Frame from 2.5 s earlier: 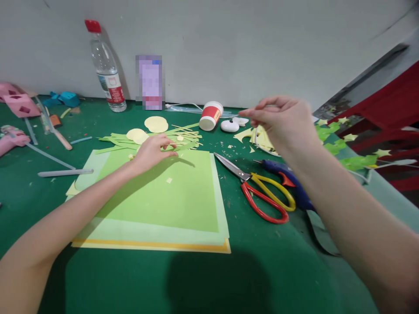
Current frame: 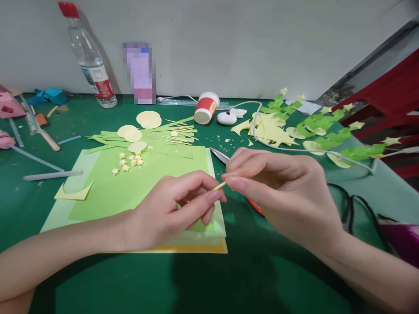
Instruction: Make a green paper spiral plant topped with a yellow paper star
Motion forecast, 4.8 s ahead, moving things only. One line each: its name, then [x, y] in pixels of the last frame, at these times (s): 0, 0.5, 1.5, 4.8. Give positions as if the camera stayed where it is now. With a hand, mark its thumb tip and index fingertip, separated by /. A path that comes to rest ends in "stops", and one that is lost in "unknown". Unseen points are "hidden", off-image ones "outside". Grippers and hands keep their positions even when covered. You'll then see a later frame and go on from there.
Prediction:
left hand: [221, 193]/[217, 208] [217, 191]/[217, 206] [214, 187]/[210, 203] [211, 195]/[219, 204]
right hand: [222, 181]/[231, 194] [224, 178]/[227, 189] [252, 143]/[253, 169] unknown

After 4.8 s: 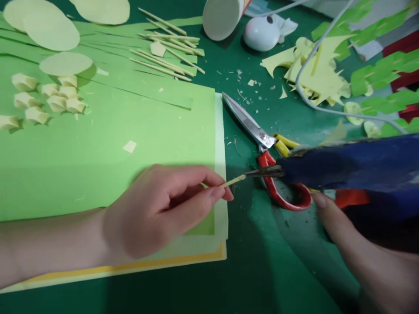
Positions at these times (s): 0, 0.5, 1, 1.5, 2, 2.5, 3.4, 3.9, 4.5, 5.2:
thin yellow paper stick: [226, 184] [227, 180] [215, 186] [198, 213] [191, 217] [186, 197] [215, 224] [213, 225] [211, 229] [210, 228]
blue hot glue gun: hidden [403, 133] [339, 134] [361, 144] stops
small yellow paper star: [75, 106] [75, 106] [75, 106] [75, 106] [75, 94] hidden [272, 213] [271, 214] [270, 215] [265, 211]
left hand: [219, 192]/[232, 209] [218, 191]/[230, 207] [217, 198]/[218, 210] [204, 225]/[198, 229] [204, 227]/[194, 236] [208, 205]/[205, 204] [223, 240]/[223, 228] [218, 243]/[224, 231] [224, 245]/[222, 234] [216, 242]/[220, 233]

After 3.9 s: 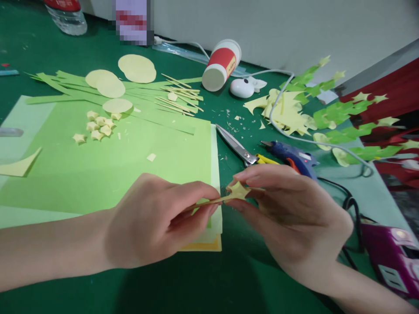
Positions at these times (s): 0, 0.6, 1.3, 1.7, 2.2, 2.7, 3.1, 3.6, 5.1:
small yellow paper star: [238, 191] [238, 192] [237, 191] [233, 189] [230, 187] [234, 189] [234, 189] [236, 188] [239, 188]
left hand: [210, 206]/[216, 210] [213, 208]/[215, 211] [209, 206]/[213, 210] [210, 203]/[212, 208] [205, 199]/[210, 205] [209, 203]/[211, 207] [207, 204]/[212, 208] [207, 204]/[213, 206] [213, 208]/[235, 185]
right hand: [234, 202]/[247, 186] [235, 203]/[247, 187] [234, 205]/[243, 185] [231, 207]/[241, 180] [238, 203]/[236, 178] [232, 202]/[233, 183] [234, 201]/[235, 185] [234, 201]/[235, 185] [241, 199]/[245, 192]

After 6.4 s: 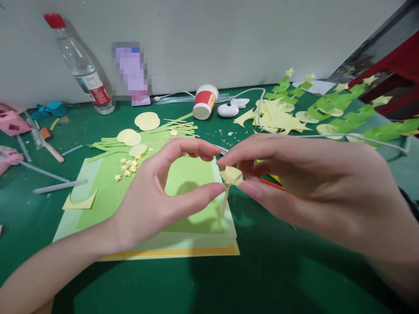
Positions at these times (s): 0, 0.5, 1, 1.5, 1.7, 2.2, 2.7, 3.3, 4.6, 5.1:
thin yellow paper stick: [225, 201] [221, 194] [217, 187] [213, 180] [214, 175] hidden hidden hidden [199, 213] [185, 232]
small yellow paper star: [231, 175] [230, 180] [234, 182] [230, 183] [226, 183] [219, 181] [219, 181] [224, 167] [178, 189] [157, 214]
left hand: [222, 186]/[222, 158] [222, 189]/[223, 163] [222, 185]/[223, 162] [220, 186]/[224, 163] [220, 184]/[223, 162] [213, 187]/[224, 163] [209, 182]/[218, 156] [210, 171]/[225, 174] [90, 151]/[94, 157] [157, 222]/[162, 206]
right hand: [233, 185]/[225, 178] [234, 188]/[224, 180] [234, 183]/[230, 182] [234, 184]/[223, 194] [233, 190]/[225, 201] [229, 184]/[215, 198] [228, 179]/[219, 197] [220, 174]/[219, 165] [178, 192]/[171, 186] [157, 217]/[145, 200]

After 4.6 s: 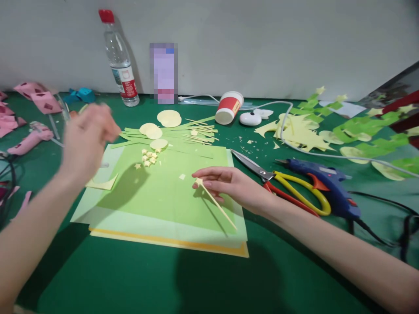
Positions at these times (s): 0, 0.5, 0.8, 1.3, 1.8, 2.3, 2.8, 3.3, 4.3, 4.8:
thin yellow paper stick: [218, 207] [203, 222] [199, 222] [196, 226] [208, 258] [208, 258] [212, 259] [213, 258] [241, 209] [209, 201]
small yellow paper star: [199, 181] [177, 201] [172, 204] [172, 207] [184, 224] [187, 226] [186, 226] [186, 224] [217, 170] [194, 172]
left hand: [129, 132]/[129, 139] [176, 209]/[182, 194] [172, 210]/[176, 202] [174, 213]/[176, 205] [184, 235]/[184, 230] [188, 238]/[180, 232] [189, 235]/[180, 232] [188, 232]/[181, 227] [186, 170]/[186, 180] [223, 309]/[191, 293]
right hand: [200, 184]/[191, 178] [178, 203]/[165, 187] [173, 206]/[161, 190] [174, 204]/[175, 211] [184, 224]/[186, 230] [185, 232]/[190, 236] [185, 230]/[189, 236] [187, 234]/[190, 234] [212, 175]/[210, 175] [191, 178]/[195, 177]

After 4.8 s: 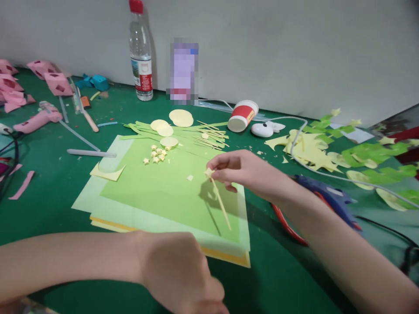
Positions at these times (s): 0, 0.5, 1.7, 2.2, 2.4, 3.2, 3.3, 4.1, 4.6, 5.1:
thin yellow paper stick: [221, 204] [153, 192] [271, 271] [273, 268] [270, 266] [189, 189] [191, 194] [167, 181] [154, 174] [154, 174]
small yellow paper star: [209, 173] [140, 177] [236, 206] [232, 211] [230, 210] [180, 180] [180, 180] [135, 170] stops
left hand: outside/[192, 295] [227, 313]/[194, 294] [256, 224]/[263, 201] [259, 221]/[244, 204] [251, 216]/[243, 199] [183, 190]/[181, 181] [180, 190]/[178, 182] [231, 313]/[203, 291] [223, 195]/[218, 222] [233, 133]/[272, 144]
right hand: [206, 179]/[208, 178] [135, 180]/[141, 182] [262, 221]/[246, 213] [253, 224]/[239, 216] [255, 220]/[239, 211] [192, 204]/[192, 193] [188, 204]/[188, 199] [150, 171]/[148, 180] [218, 168]/[213, 170] [248, 224]/[227, 203]

